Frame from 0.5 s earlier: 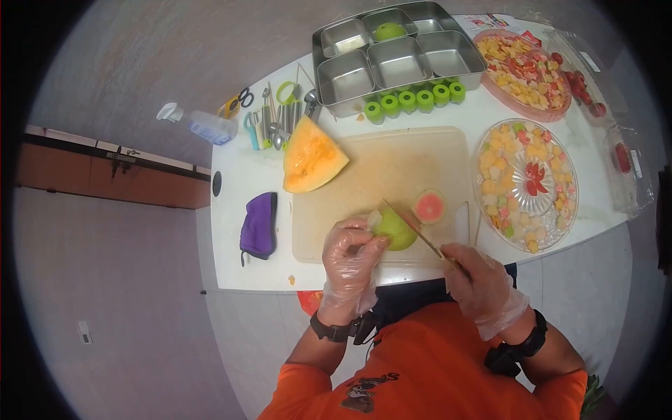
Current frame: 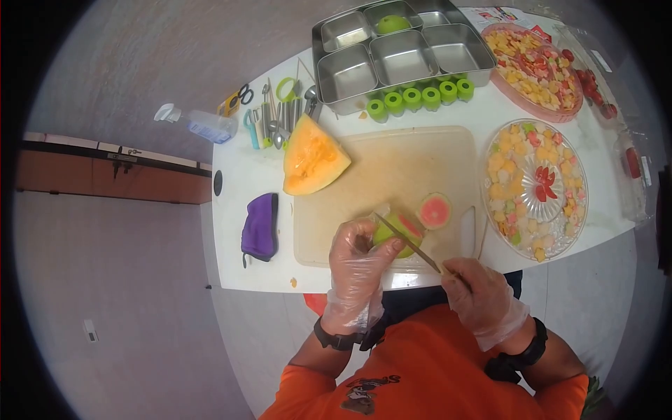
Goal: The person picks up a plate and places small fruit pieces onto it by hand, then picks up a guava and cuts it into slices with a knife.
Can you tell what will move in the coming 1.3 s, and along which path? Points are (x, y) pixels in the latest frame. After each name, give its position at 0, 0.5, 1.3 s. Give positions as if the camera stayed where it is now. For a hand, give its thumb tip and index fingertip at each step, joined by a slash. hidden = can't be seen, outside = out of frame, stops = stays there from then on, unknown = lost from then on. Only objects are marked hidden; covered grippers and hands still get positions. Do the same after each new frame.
right hand: (447, 281)/(450, 265) (446, 275)/(449, 264) (444, 275)/(433, 296)

